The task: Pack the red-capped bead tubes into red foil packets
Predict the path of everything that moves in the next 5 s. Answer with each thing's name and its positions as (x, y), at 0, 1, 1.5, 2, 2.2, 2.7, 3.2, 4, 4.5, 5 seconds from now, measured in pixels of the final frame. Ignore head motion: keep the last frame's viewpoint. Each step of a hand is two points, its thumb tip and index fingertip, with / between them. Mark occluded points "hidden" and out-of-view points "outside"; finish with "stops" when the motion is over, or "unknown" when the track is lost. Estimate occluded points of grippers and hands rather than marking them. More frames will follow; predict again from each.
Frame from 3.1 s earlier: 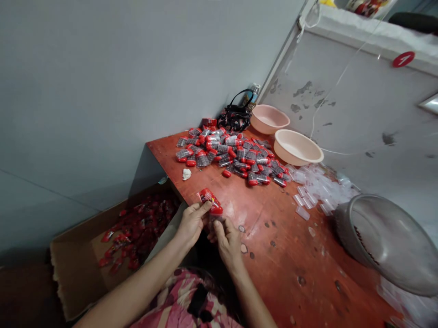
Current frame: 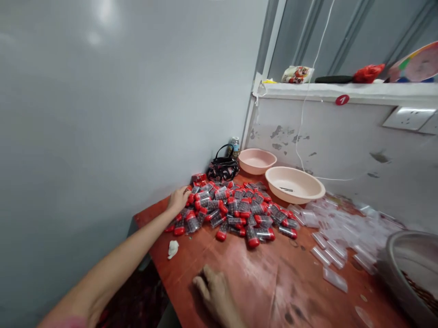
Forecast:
thick stack of red foil packets: hidden (201, 177) (203, 176) (200, 174) (193, 173) (195, 286) outside hidden outside outside
left hand: (190, 191)/(190, 189) (199, 177)/(194, 176) (201, 178)/(198, 176) (198, 174)/(196, 174) (189, 176)/(190, 174) (195, 285)/(198, 270) outside unknown

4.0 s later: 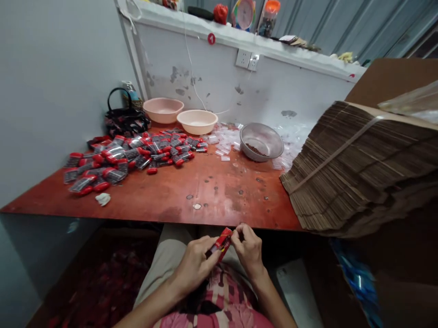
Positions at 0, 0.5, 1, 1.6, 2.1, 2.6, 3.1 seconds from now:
thick stack of red foil packets: (222, 241) (210, 228) (207, 213) (199, 204) (188, 197) (51, 192) (44, 190)
thin stack of red foil packets: hidden hidden hidden hidden hidden (155, 191) (170, 179)
left hand: (223, 249)/(229, 251) (203, 227)/(208, 221) (201, 214)/(204, 206) (196, 202)/(198, 197) (172, 196)/(182, 196) (38, 185)/(50, 190) (127, 176)/(128, 174)
right hand: (237, 231)/(235, 236) (254, 239)/(253, 232) (214, 209)/(211, 202) (205, 195)/(200, 189) (183, 198)/(180, 198) (162, 183)/(164, 186) (175, 174)/(180, 177)

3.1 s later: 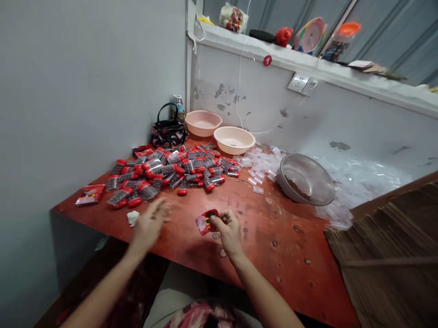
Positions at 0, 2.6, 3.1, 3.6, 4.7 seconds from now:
thin stack of red foil packets: (207, 221) (216, 242) (205, 235) (205, 238) (195, 238)
left hand: (166, 206)/(165, 200) (207, 217)/(210, 229) (203, 217)/(208, 230) (199, 219)/(208, 226) (147, 225)/(151, 221)
right hand: (214, 216)/(218, 219) (209, 227)/(210, 232) (201, 232)/(205, 235) (196, 227)/(199, 229) (197, 219)/(197, 221)

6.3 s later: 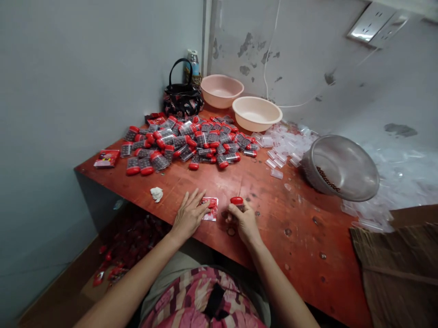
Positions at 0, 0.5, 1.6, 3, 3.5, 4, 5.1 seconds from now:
red foil packet: hidden hidden (195, 204) hidden hidden (147, 241) (170, 220)
red-capped bead tube: (236, 205) (227, 198) (217, 218) hidden hidden (176, 244) (188, 229)
left hand: (209, 211)/(212, 203) (209, 210)/(210, 199) (195, 200)/(196, 203) unknown
right hand: (230, 205)/(232, 204) (218, 202)/(224, 201) (216, 220)/(211, 220) unknown

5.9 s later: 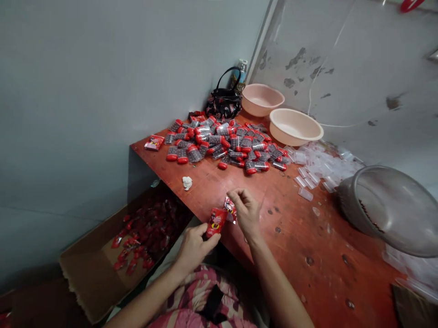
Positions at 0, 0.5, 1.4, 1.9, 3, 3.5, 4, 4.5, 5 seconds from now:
thin stack of red foil packets: (231, 210) (226, 208) (234, 209) (234, 209) (234, 209) (234, 209) (241, 208) stops
red foil packet: (216, 221) (211, 205) (212, 198) (213, 200) (195, 213) hidden hidden hidden hidden
red-capped bead tube: (211, 233) (210, 228) (221, 217) (221, 218) (202, 227) hidden hidden hidden hidden
red foil packet: hidden hidden hidden hidden hidden hidden hidden (229, 207) (211, 193)
red-capped bead tube: (250, 167) (250, 167) (250, 167) (250, 167) (250, 167) (250, 167) (250, 167) (250, 167) (254, 179)
left hand: (217, 234)/(211, 242) (215, 219)/(215, 224) (219, 208)/(221, 210) (218, 210)/(220, 213) (196, 220)/(201, 222) (229, 221)/(233, 206) (235, 215)/(242, 205) (232, 209)/(228, 214) (209, 192)/(210, 192)
right hand: (234, 192)/(231, 194) (230, 198)/(225, 196) (227, 225)/(227, 221) (226, 227)/(227, 225) (209, 232)/(220, 228) (243, 227)/(244, 234) (247, 207)/(250, 201) (254, 177)/(248, 170) (253, 182)/(248, 178)

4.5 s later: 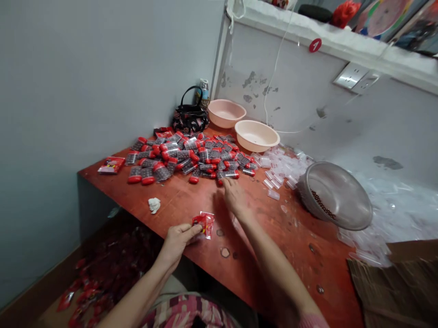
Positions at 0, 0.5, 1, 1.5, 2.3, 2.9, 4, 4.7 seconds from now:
red foil packet: (200, 224) (179, 214) (193, 211) (202, 212) (201, 212) (197, 217) (190, 217) hidden
red-capped bead tube: (221, 178) (224, 190) (204, 228) (208, 232) (207, 234) (203, 238) (200, 236) hidden
left hand: (202, 226)/(200, 232) (178, 213)/(178, 212) (192, 211)/(193, 212) (206, 222)/(208, 221) (204, 224)/(208, 231) (204, 226)/(204, 230) (196, 229)/(200, 233) (159, 244)/(165, 237)
right hand: (224, 188)/(218, 182) (222, 193)/(217, 190) (203, 237)/(201, 235) (208, 238)/(205, 234) (208, 231)/(205, 235) (207, 235)/(205, 236) (206, 242)/(205, 236) (219, 227)/(219, 234)

